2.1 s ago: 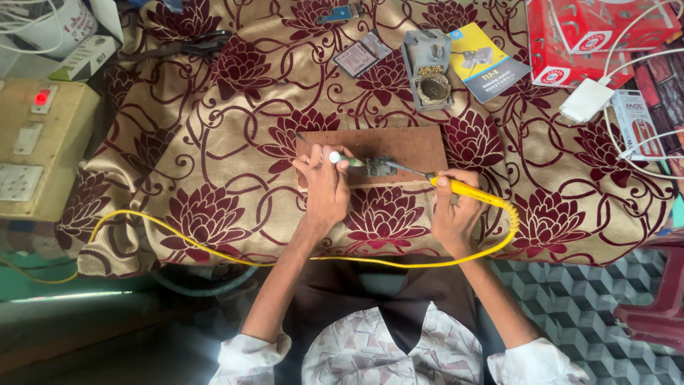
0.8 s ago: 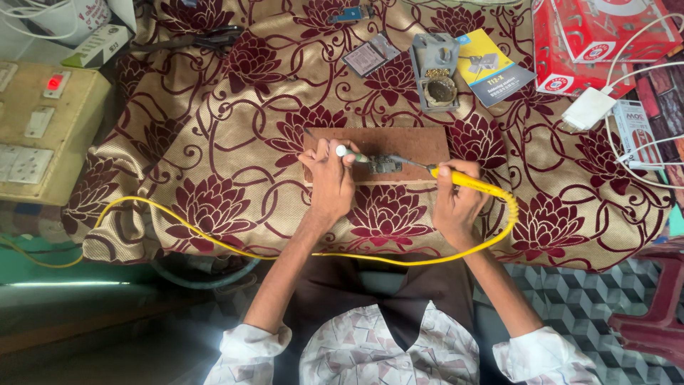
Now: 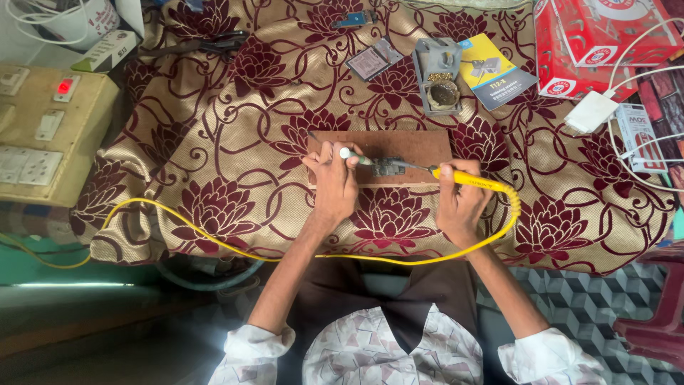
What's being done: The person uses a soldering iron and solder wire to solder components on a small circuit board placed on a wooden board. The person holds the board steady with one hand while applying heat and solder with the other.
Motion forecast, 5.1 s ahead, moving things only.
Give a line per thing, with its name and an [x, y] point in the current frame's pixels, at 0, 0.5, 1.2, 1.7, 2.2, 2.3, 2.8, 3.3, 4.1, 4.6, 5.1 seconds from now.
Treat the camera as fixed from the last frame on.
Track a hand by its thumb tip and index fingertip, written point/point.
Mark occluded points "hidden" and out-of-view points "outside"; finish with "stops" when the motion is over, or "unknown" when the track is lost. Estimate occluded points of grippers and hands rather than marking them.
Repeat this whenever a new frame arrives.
yellow soldering iron: [452, 175] [450, 172] [438, 125] [419, 115] [437, 123] [440, 124] [492, 145] [500, 186] [486, 125] [480, 115] [486, 157]
left hand: [350, 166]/[357, 155] [349, 167]/[355, 155] [347, 164]/[353, 154] [346, 155]/[352, 150] [346, 149]/[352, 148] [345, 151]/[352, 148] [343, 158]/[349, 155] [341, 163]/[347, 157] [340, 159]/[345, 155] [338, 168]/[343, 161] [343, 164]/[347, 156]
right hand: [445, 166]/[446, 169] [441, 164]/[443, 167] [425, 117]/[429, 135] [403, 118]/[411, 118] [416, 117]/[433, 134] [422, 113]/[434, 132] [492, 138]/[484, 135] [512, 182]/[498, 174] [478, 119]/[483, 109] [470, 112]/[476, 101] [492, 154]/[482, 150]

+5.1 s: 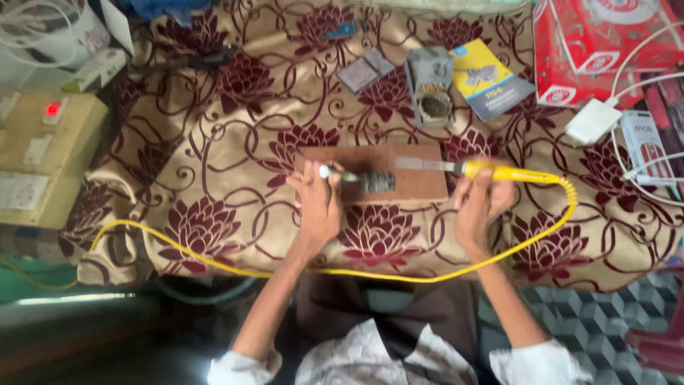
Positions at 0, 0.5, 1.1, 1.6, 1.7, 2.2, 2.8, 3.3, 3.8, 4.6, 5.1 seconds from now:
yellow soldering iron: [481, 170] [468, 193] [467, 190] [443, 213] [440, 217] [444, 209] stops
green screwdriver with white cap: [338, 174] [337, 180] [340, 187] [337, 187] [339, 189] [340, 187] [341, 191] [339, 186] stops
left hand: [334, 179]/[338, 170] [334, 184]/[334, 177] [336, 189]/[342, 184] [334, 189]/[339, 185] [337, 193]/[340, 187] [338, 195]/[342, 188] [339, 195]/[341, 185] [337, 187]/[340, 184] [335, 187]/[339, 187] [334, 186]/[341, 181] [332, 184]/[340, 178]
right hand: [487, 167]/[477, 162] [469, 185]/[459, 187] [470, 184]/[461, 182] [438, 209]/[436, 203] [430, 214]/[434, 205] [438, 205]/[436, 200] stops

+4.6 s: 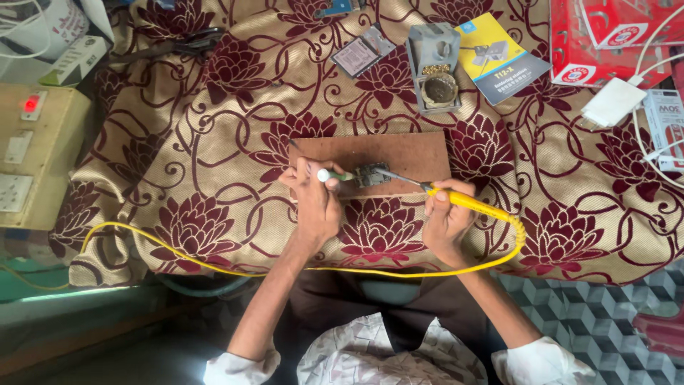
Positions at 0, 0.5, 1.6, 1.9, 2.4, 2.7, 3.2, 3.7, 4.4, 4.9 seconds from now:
yellow soldering iron: [447, 196] [446, 197] [444, 195] [444, 195] [421, 160] [424, 140] [465, 182] [457, 162] [464, 189] [470, 176]
green screwdriver with white cap: [337, 175] [335, 174] [336, 171] [334, 171] [336, 166] [335, 166] [326, 156] [335, 164] [339, 163] [333, 168]
small circuit board: [372, 174] [372, 174] [372, 174] [372, 174] [372, 174] [372, 174] [371, 173] [382, 185] [369, 173] [367, 180]
left hand: [332, 179]/[339, 173] [330, 177]/[339, 170] [331, 175]/[338, 170] [332, 176]/[338, 170] [330, 169]/[339, 166] [328, 167]/[339, 163] [323, 161]/[327, 153] [328, 164]/[339, 157] [337, 173]/[340, 159] [332, 170]/[336, 163]
right hand: [442, 191]/[440, 186] [440, 192]/[438, 188] [439, 190]/[437, 185] [436, 188]/[434, 183] [405, 158]/[408, 168] [410, 137]/[413, 143] [464, 174]/[454, 174] [456, 157]/[447, 155] [462, 180]/[452, 182] [476, 169]/[463, 166]

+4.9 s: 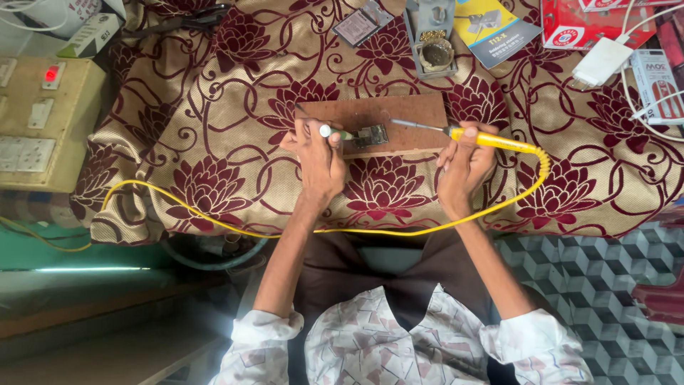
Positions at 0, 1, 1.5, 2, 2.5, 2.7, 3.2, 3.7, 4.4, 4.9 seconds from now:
yellow soldering iron: [468, 136] [460, 135] [467, 138] [471, 143] [439, 168] [430, 173] [420, 183] [395, 96] [436, 133] [435, 133]
green screwdriver with white cap: [337, 133] [340, 137] [340, 137] [345, 140] [345, 140] [344, 140] [345, 140] [352, 143] [345, 143] [347, 144]
left hand: [336, 133]/[340, 129] [338, 140]/[339, 132] [336, 137]/[340, 136] [343, 144]/[347, 141] [344, 144]/[346, 140] [344, 145]/[348, 139] [344, 141]/[347, 137] [351, 146]/[352, 137] [345, 151]/[347, 141] [344, 152]/[350, 143]
right hand: [474, 128]/[461, 128] [461, 120]/[449, 123] [474, 122]/[458, 127] [477, 133]/[462, 135] [429, 165]/[434, 155] [421, 171]/[429, 160] [406, 175]/[414, 168] [378, 104]/[389, 104] [424, 124]/[423, 124] [426, 126]/[424, 127]

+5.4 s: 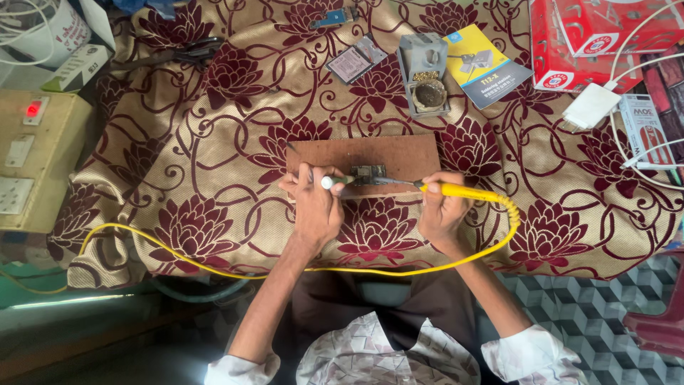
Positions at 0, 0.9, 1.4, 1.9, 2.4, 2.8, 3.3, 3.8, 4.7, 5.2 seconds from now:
yellow soldering iron: [440, 189] [491, 123] [467, 120] [480, 161] [466, 185] [464, 184] [465, 183] [464, 185] [468, 185] [470, 186]
right hand: [434, 181]/[428, 181] [489, 114]/[487, 107] [462, 115]/[462, 107] [479, 158]/[469, 151] [472, 177]/[458, 180] [468, 174]/[454, 182] [470, 174]/[456, 180] [469, 175]/[458, 180] stops

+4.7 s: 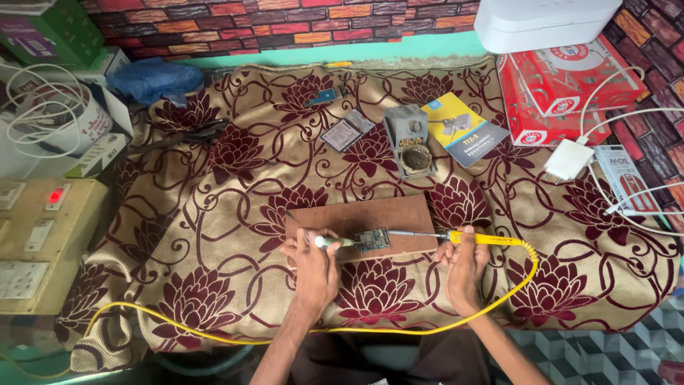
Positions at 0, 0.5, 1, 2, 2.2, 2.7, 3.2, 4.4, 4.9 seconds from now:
yellow soldering iron: [466, 237] [468, 239] [471, 240] [465, 237] [468, 238] [465, 238] [470, 241] [471, 243] [457, 259]
right hand: [469, 228]/[457, 234] [469, 230]/[457, 238] [472, 230]/[465, 237] [466, 229]/[457, 235] [467, 229]/[459, 235] [464, 228]/[458, 238] [468, 232]/[464, 242] [478, 238]/[468, 240] [458, 254]/[452, 248]

